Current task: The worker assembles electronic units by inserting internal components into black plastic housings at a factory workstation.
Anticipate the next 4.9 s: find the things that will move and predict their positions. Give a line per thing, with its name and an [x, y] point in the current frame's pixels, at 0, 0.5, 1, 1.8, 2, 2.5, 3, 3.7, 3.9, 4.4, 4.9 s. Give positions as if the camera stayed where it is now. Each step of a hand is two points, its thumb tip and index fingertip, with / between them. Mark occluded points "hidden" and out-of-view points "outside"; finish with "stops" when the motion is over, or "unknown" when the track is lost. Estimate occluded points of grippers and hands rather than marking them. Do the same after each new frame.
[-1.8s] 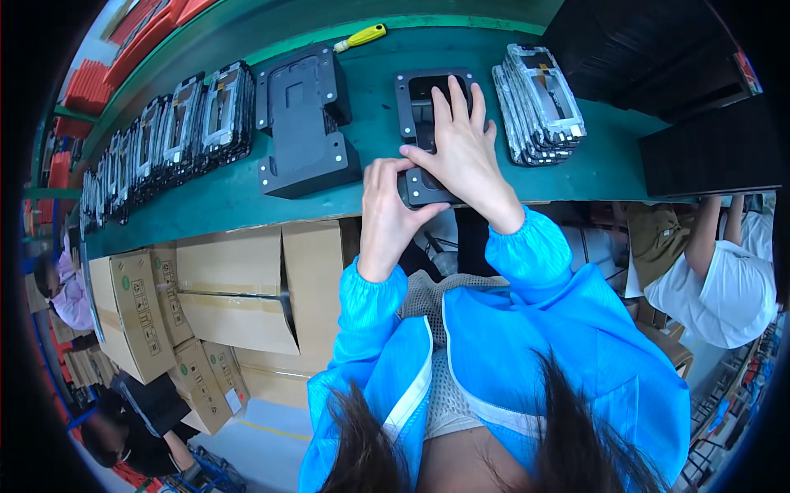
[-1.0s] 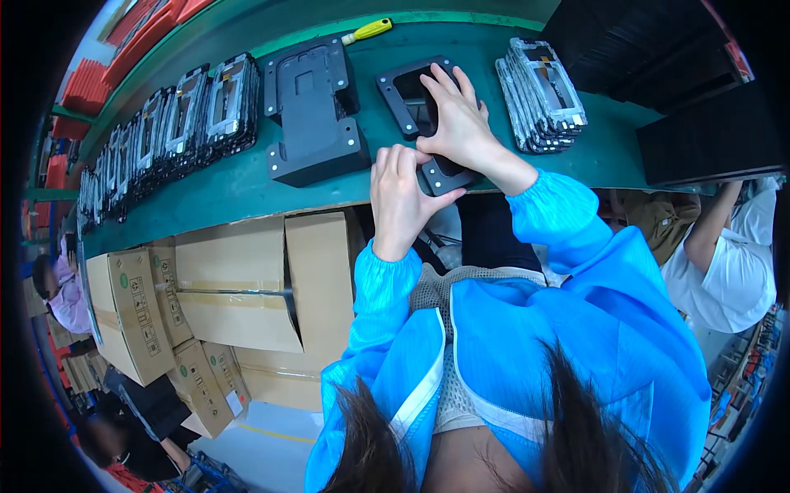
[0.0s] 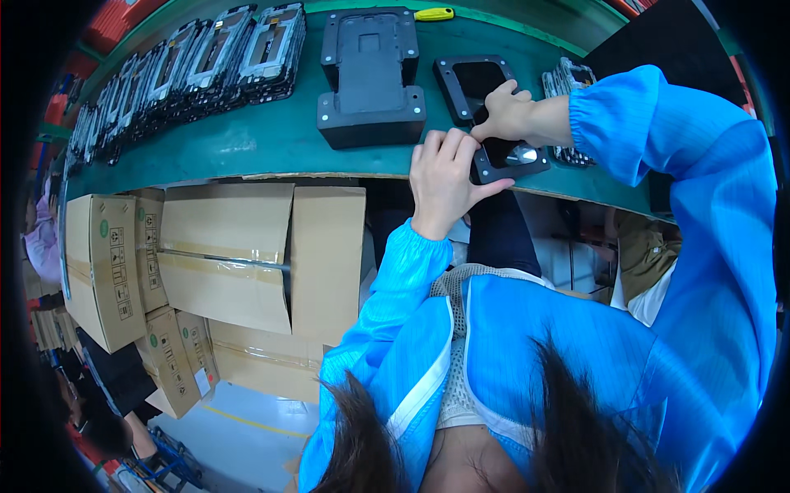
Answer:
phone screen assembly with silver back: [491, 108] [509, 96] [590, 95] [570, 107] [569, 102] [556, 91] hidden hidden hidden hidden hidden
stack of silver phone screen assemblies: [565, 99] [565, 99] [565, 99] [567, 114] [568, 110] [557, 103] [564, 63] [576, 72] [581, 67] [581, 77] [590, 65]
left hand: [503, 183]/[473, 150] [498, 184]/[470, 154] [507, 183]/[483, 150] [572, 110]/[538, 87] [571, 112]/[543, 86] [555, 102]/[537, 79] [594, 77]/[539, 23] [587, 107]/[543, 30] [592, 118]/[553, 37] [568, 115]/[548, 53] [593, 100]/[543, 57]
right hand: [469, 143]/[516, 85] [499, 111]/[501, 109] [609, 100]/[601, 80] [582, 117]/[586, 102] [578, 113]/[570, 103] [559, 99]/[548, 104] [567, 88]/[572, 48] [558, 102]/[575, 55] [563, 98]/[579, 58] [567, 98]/[573, 73] [597, 69]/[587, 52]

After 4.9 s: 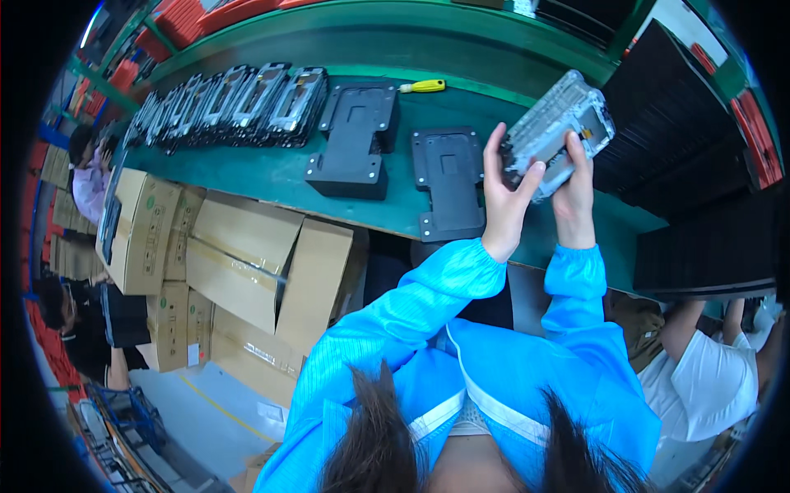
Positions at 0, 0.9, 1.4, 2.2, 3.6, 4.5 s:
stack of silver phone screen assemblies: [558, 132] [367, 92] [312, 92] [300, 93] stops
left hand: [549, 168]/[509, 127] [329, 125]/[288, 118] [273, 112]/[267, 106] [277, 117]/[276, 112] [281, 114]/[275, 114] [318, 127]/[274, 93]
right hand: [567, 136]/[567, 119] [389, 60]/outside [309, 54]/[327, 57] [289, 65]/[309, 68] [293, 67]/[322, 61] [319, 47]/[312, 48]

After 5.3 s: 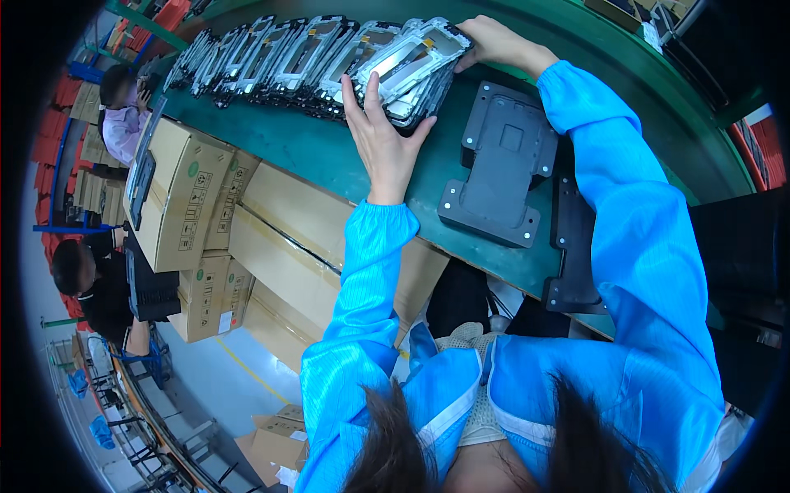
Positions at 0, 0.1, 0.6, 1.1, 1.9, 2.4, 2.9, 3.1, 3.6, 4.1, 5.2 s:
left hand: [429, 120]/[373, 71] [429, 120]/[373, 73] [428, 114]/[362, 77] [423, 112]/[363, 77] [430, 115]/[410, 83] stops
right hand: [462, 69]/[446, 39] [469, 69]/[454, 41] [457, 32]/[457, 24] [439, 20]/[438, 12] [451, 18]/[447, 28] [452, 56]/[460, 66] [451, 51]/[460, 54] [454, 52]/[463, 54] [458, 37]/[452, 28] [434, 29]/[423, 14] [586, 121]/[573, 88]

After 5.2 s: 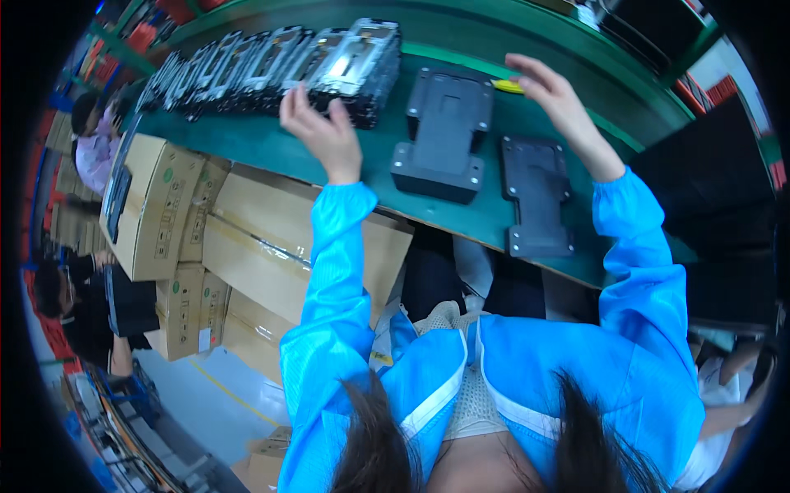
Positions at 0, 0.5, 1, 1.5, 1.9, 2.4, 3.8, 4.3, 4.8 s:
black plastic fixture tray: [537, 196] [534, 196] [538, 190] [563, 187] [561, 185] [572, 182] [603, 174] [447, 121] [444, 122]
left hand: [345, 99]/[306, 84] [423, 148]/[425, 149] [409, 144]/[411, 149] [519, 229]/[522, 180] [517, 238]/[523, 178] [541, 246]/[546, 203] [533, 246]/[542, 218] [437, 243]/[439, 237] [475, 246]/[474, 233]
right hand: [521, 82]/[507, 59] [508, 211]/[520, 169] [517, 190]/[536, 153] [535, 229]/[541, 196] [526, 242]/[529, 199] [547, 255]/[555, 205] [596, 229]/[609, 179] [400, 166]/[398, 135] [447, 189]/[443, 157]

